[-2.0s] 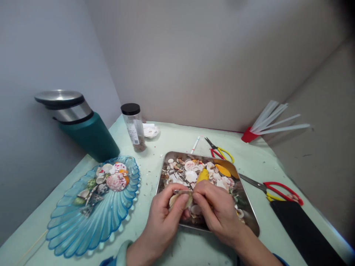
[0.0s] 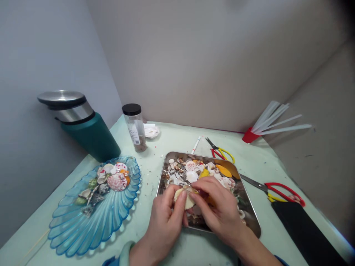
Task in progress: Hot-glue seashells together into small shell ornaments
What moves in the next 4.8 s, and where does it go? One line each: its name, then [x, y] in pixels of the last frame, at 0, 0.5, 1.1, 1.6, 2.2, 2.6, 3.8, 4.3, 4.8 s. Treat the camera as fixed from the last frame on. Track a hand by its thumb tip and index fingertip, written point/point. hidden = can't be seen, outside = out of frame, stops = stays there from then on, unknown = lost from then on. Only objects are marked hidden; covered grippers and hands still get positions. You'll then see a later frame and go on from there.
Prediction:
cream scallop shell with metal clip: [184, 198] [185, 199] [184, 196] [184, 206] [196, 204] [195, 210] [107, 175] stops
left hand: [186, 192]/[186, 204] [188, 196]/[189, 206] [185, 193]/[187, 200] [187, 193]/[188, 199] [188, 196]/[194, 199] [186, 205]/[192, 197] [159, 193]/[160, 189] [182, 184]/[184, 185] [183, 187]/[183, 190]
right hand: [195, 194]/[192, 188] [194, 195]/[192, 193] [195, 192]/[193, 190] [194, 198]/[191, 199] [201, 194]/[200, 195] [208, 195]/[199, 194] [215, 189]/[204, 186] [221, 185]/[207, 183] [220, 184]/[207, 184]

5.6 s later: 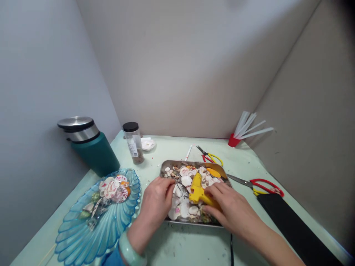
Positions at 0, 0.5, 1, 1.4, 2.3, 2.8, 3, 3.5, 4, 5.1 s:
yellow hot glue gun: [200, 193] [220, 171] [227, 181] [219, 191] [219, 193] [218, 194] stops
small silver hair clip: [175, 184] [179, 187] [184, 184] [181, 184] [181, 186] stops
left hand: [172, 186]/[176, 183] [178, 187]/[181, 189] [186, 184]/[184, 189] [182, 184]/[182, 185] [182, 185]/[182, 186] [182, 184]/[182, 186] [182, 185]/[183, 187] [183, 184]/[183, 188] [183, 186]/[183, 190] [183, 187]/[183, 190]
right hand: [205, 203]/[206, 198] [221, 183]/[216, 178] [222, 189]/[215, 191] [213, 201]/[217, 213] [211, 204]/[216, 214] [211, 205]/[207, 206] [211, 204]/[209, 207] [211, 207]/[207, 205] [212, 206]/[206, 204] [211, 207]/[206, 207]

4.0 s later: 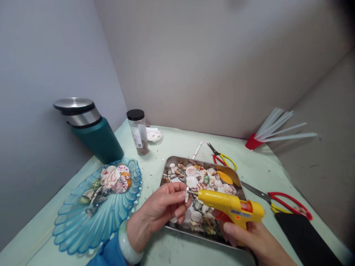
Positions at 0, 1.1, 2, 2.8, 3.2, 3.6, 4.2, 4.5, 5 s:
right hand: [222, 222]/[214, 215] [220, 224]/[213, 218] [220, 220]/[215, 217] [220, 221]/[214, 219] [220, 226]/[214, 219] [220, 221]/[211, 209] [221, 226]/[214, 218] [220, 225]/[220, 227] [220, 224]/[221, 229]

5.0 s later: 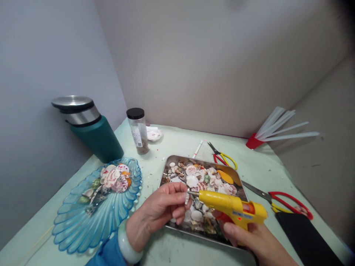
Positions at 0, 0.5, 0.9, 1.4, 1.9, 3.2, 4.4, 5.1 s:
yellow hot glue gun: [235, 208] [236, 207] [226, 203] [217, 211] [213, 208] stops
small silver hair clip: [187, 197] [186, 193] [181, 188] [169, 180] [169, 181] [183, 193] [183, 195] [189, 190]
gray-brown pointed spiral shell: hidden hidden hidden hidden hidden [184, 187] [182, 188] [189, 181]
left hand: [189, 197]/[189, 197] [188, 193]/[186, 196] [184, 189]/[182, 193] [173, 182]/[170, 183] [172, 182]/[171, 184] [183, 188]/[183, 186] [184, 190]/[182, 188] [183, 183]/[186, 180]
right hand: [221, 223]/[222, 229] [224, 219]/[223, 220] [226, 209]/[222, 195] [225, 204]/[223, 197] [192, 175]/[192, 168] [196, 192]/[190, 190] [195, 194]/[187, 193] [195, 188]/[193, 187]

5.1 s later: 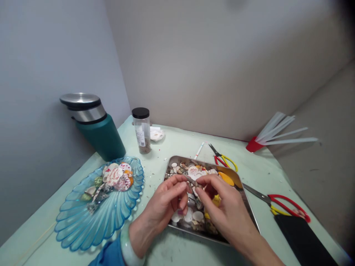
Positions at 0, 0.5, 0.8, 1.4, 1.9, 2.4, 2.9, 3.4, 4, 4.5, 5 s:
gray-brown pointed spiral shell: [193, 182] [192, 182] [194, 185] [194, 186] [198, 189] [203, 195] [202, 208] [202, 200] [202, 193] [198, 191] [198, 193]
left hand: [188, 183]/[190, 181] [192, 187]/[189, 183] [195, 189]/[190, 181] [193, 191]/[192, 181] [195, 195]/[195, 184] [197, 200]/[201, 192] [202, 211]/[208, 205] [208, 215]/[213, 221] [197, 194]/[196, 192] [195, 191]/[195, 191] [194, 189]/[193, 191]
right hand: [200, 188]/[197, 187] [198, 190]/[196, 188] [202, 191]/[201, 181] [216, 183]/[210, 184] [215, 184]/[209, 186] [213, 188]/[204, 189] [210, 203]/[202, 206] [211, 209]/[209, 216] [210, 192]/[211, 200] [208, 188]/[206, 193] [206, 191]/[208, 198]

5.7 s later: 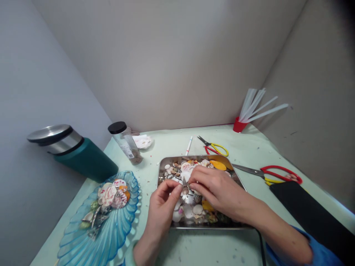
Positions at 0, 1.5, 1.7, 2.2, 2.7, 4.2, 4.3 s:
left hand: [181, 186]/[181, 189] [184, 188]/[183, 188] [184, 188]/[182, 187] [184, 190]/[182, 186] [187, 191]/[183, 188] [183, 187]/[182, 188] [183, 186]/[181, 188]

